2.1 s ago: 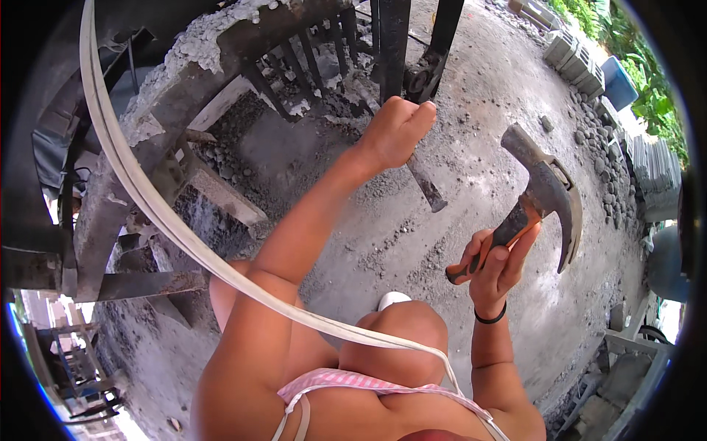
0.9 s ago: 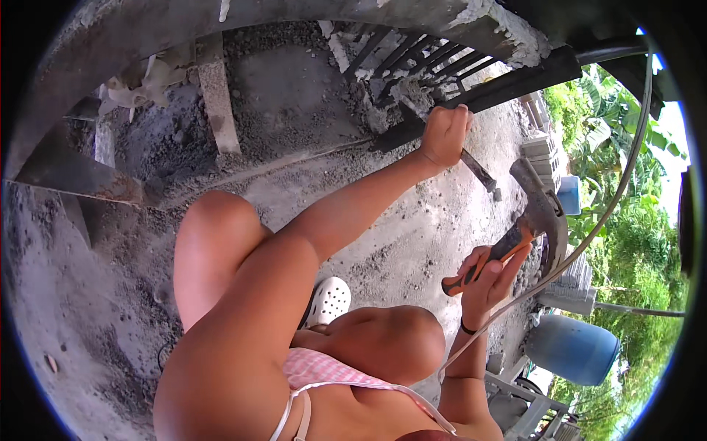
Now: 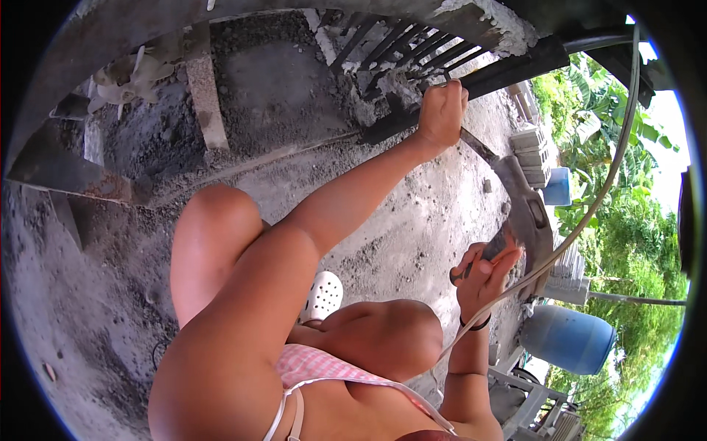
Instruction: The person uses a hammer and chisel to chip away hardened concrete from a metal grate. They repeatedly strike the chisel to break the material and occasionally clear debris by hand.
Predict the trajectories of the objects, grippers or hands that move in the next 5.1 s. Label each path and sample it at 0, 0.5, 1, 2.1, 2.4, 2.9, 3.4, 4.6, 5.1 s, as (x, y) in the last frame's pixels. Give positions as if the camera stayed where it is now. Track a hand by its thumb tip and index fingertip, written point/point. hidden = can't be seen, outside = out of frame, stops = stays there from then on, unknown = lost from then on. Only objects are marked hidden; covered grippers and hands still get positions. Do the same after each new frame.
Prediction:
claw hammer with orange and black handle: (509, 234) (498, 241) (503, 424) (418, 165) (428, 164) (479, 205) (458, 192) (468, 230) (437, 186)
flat steel chisel: (446, 125) (435, 117) (376, 54) (376, 98) (381, 104) (397, 110) (394, 115) (409, 120) (400, 109)
left hand: (455, 84)/(449, 104) (437, 74)/(434, 101) (362, 26)/(374, 60) (374, 69)/(371, 93) (386, 73)/(384, 98) (398, 79)/(398, 105) (389, 82)/(388, 107) (414, 101)/(410, 107) (402, 82)/(398, 102)
right hand: (484, 256)/(502, 224) (481, 271)/(503, 244) (482, 432)/(452, 393) (405, 203)/(420, 174) (422, 198)/(445, 169) (457, 221)/(479, 191) (429, 206)/(435, 183) (436, 234)/(464, 207) (424, 219)/(453, 197)

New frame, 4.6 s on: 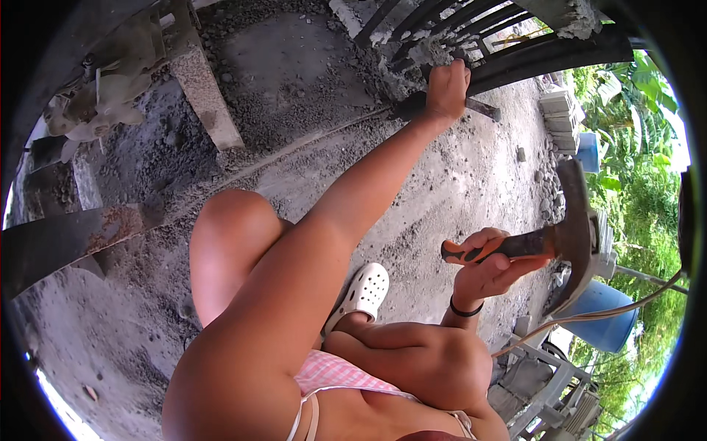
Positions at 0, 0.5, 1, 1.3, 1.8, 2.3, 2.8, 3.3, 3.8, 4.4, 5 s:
claw hammer with orange and black handle: (532, 245) (496, 185) (518, 203) (529, 249) (534, 266) (542, 269) (525, 221) (487, 181) (529, 227) (527, 229) (542, 250)
flat steel chisel: (454, 98) (444, 86) (438, 100) (462, 111) (458, 95) (458, 95) (456, 92) (439, 89) (470, 114) (449, 114) (459, 107)
left hand: (459, 76)/(455, 83) (444, 54)/(441, 78) (440, 64)/(432, 90) (470, 71)/(460, 96) (469, 60)/(459, 83) (465, 62)/(454, 82) (462, 57)/(452, 78) (450, 60)/(442, 83) (485, 79)/(480, 104) (464, 83)/(459, 100) (469, 75)/(464, 97)
right hand: (501, 248)/(529, 216) (483, 223)/(514, 198) (498, 236)/(524, 207) (526, 275)/(502, 251) (509, 281)/(504, 258) (512, 288)/(524, 259) (494, 233)/(530, 203) (478, 209)/(507, 186) (508, 253)/(551, 232) (511, 259)/(555, 239) (520, 275)/(570, 263)

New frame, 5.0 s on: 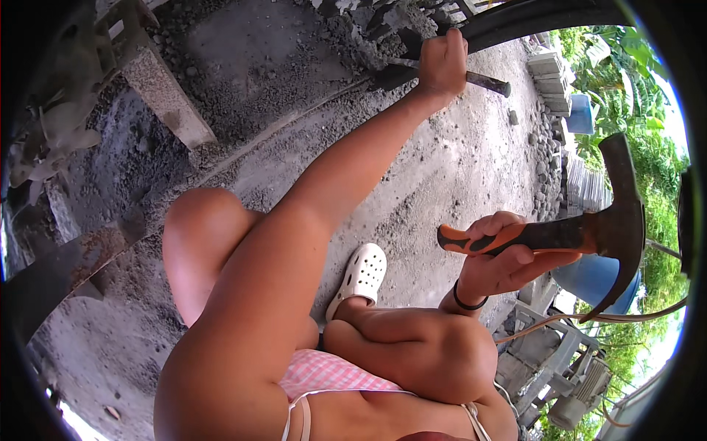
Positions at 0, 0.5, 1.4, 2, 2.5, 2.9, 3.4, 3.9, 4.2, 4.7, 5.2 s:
claw hammer with orange and black handle: (552, 235) (545, 202) (526, 204) (537, 209) (513, 186) (516, 179) (513, 178) (503, 172) (504, 176) (512, 188) (517, 196)
flat steel chisel: (450, 74) (454, 83) (451, 62) (435, 46) (408, 39) (387, 62) (324, 28) (376, 36) outside (448, 43) (456, 44)
left hand: (458, 38)/(454, 63) (462, 43)/(458, 70) (462, 20)/(450, 51) (451, 9)/(430, 38) outside/(412, 8) (369, 39)/(384, 62) (313, 25)/(334, 28) (402, 16)/(392, 32) outside/(411, 8) (477, 48)/(467, 42) (479, 49)/(477, 44)
right hand: (530, 264)/(582, 249) (524, 233)/(566, 205) (507, 244)/(549, 211) (514, 248)/(557, 213) (500, 222)/(531, 187) (510, 214)/(532, 178) (506, 215)/(527, 178) (498, 206)/(517, 170) (500, 206)/(518, 173) (504, 222)/(526, 189) (504, 230)/(534, 196)

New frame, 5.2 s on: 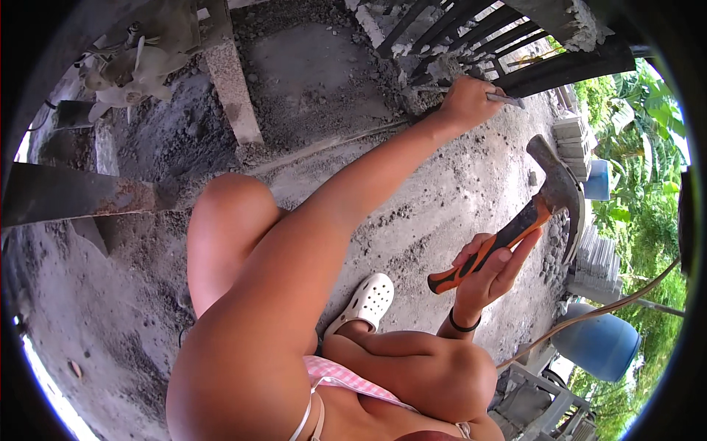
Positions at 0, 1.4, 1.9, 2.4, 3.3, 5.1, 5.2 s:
claw hammer with orange and black handle: (520, 225) (519, 177) (547, 231) (525, 221) (538, 234) (530, 171) (555, 201)
left hand: (501, 101)/(500, 97) (500, 99)/(492, 96) (524, 108)/(520, 101) (504, 105)/(502, 98) (510, 107)/(504, 102) (504, 118)/(502, 109) (505, 120)/(503, 111)
right hand: (507, 254)/(536, 227) (514, 205)/(541, 182) (529, 255)/(565, 236) (510, 246)/(546, 225) (519, 261)/(563, 246) (540, 212)/(571, 197) (546, 220)/(574, 203)

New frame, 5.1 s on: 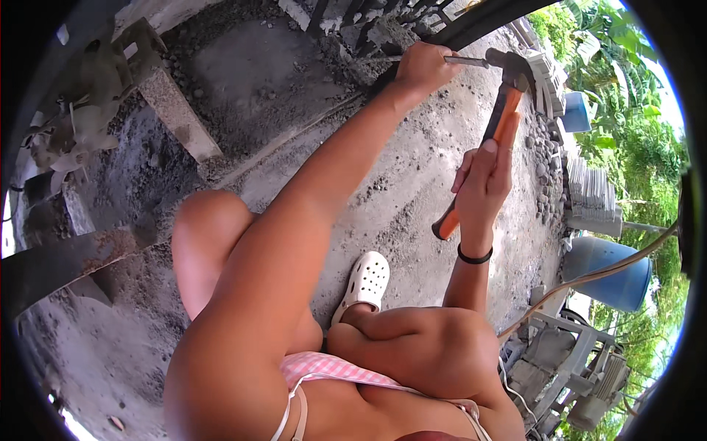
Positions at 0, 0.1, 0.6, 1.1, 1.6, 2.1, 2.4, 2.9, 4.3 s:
claw hammer with orange and black handle: (498, 121) (532, 149) (535, 176) (483, 135) (511, 178) (535, 216) (507, 178) (539, 215) (482, 163)
flat steel chisel: (435, 60) (442, 67) (431, 59) (436, 67) (446, 67) (437, 77) (438, 91) (430, 79) (424, 85)
left hand: (463, 71)/(459, 62) (465, 73)/(461, 64) (457, 62)/(445, 60) (455, 79)/(452, 69) (472, 72)/(470, 65) (456, 84)/(455, 78) (457, 98)/(458, 92) (448, 85)/(450, 77) (436, 88)/(440, 83)
right hand: (518, 164)/(550, 141) (526, 171)/(554, 148) (498, 175)/(533, 146) (485, 167)/(514, 140) (505, 202)/(533, 175) (514, 224)/(552, 194) (495, 204)/(528, 177) (512, 223)/(547, 196) (471, 191)/(493, 160)

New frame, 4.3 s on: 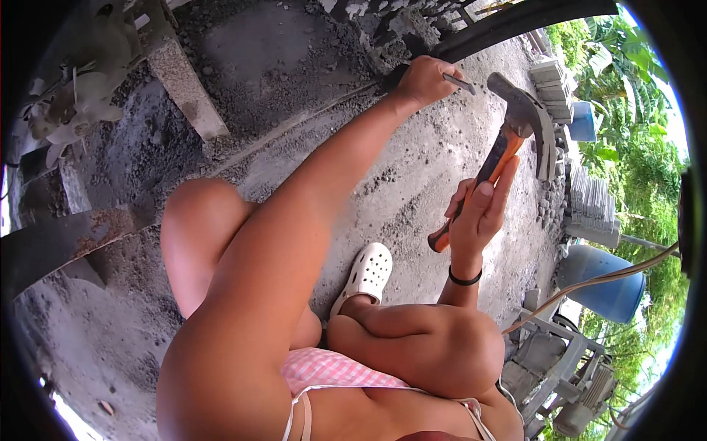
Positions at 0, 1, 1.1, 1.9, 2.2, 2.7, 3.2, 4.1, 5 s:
claw hammer with orange and black handle: (497, 158) (551, 207) (541, 193) (517, 164) (518, 186) (538, 196) (495, 157) (515, 188) (511, 186)
flat steel chisel: (439, 75) (445, 55) (445, 55) (436, 62) (461, 61) (452, 70) (444, 66) (453, 58) (451, 58)
left hand: (450, 78)/(455, 74) (462, 60)/(465, 53) (462, 62)/(466, 54) (461, 71)/(465, 63) (485, 70)/(484, 62) (478, 76)/(481, 69) (471, 75)/(472, 64) (479, 61)/(479, 54) (474, 57)/(473, 55)
right hand: (484, 185)/(508, 156) (531, 226)/(571, 203) (520, 206)/(559, 184) (507, 194)/(538, 166) (505, 213)/(542, 186) (512, 205)/(551, 182) (497, 190)/(523, 159) (510, 214)/(538, 188) (500, 215)/(537, 185)

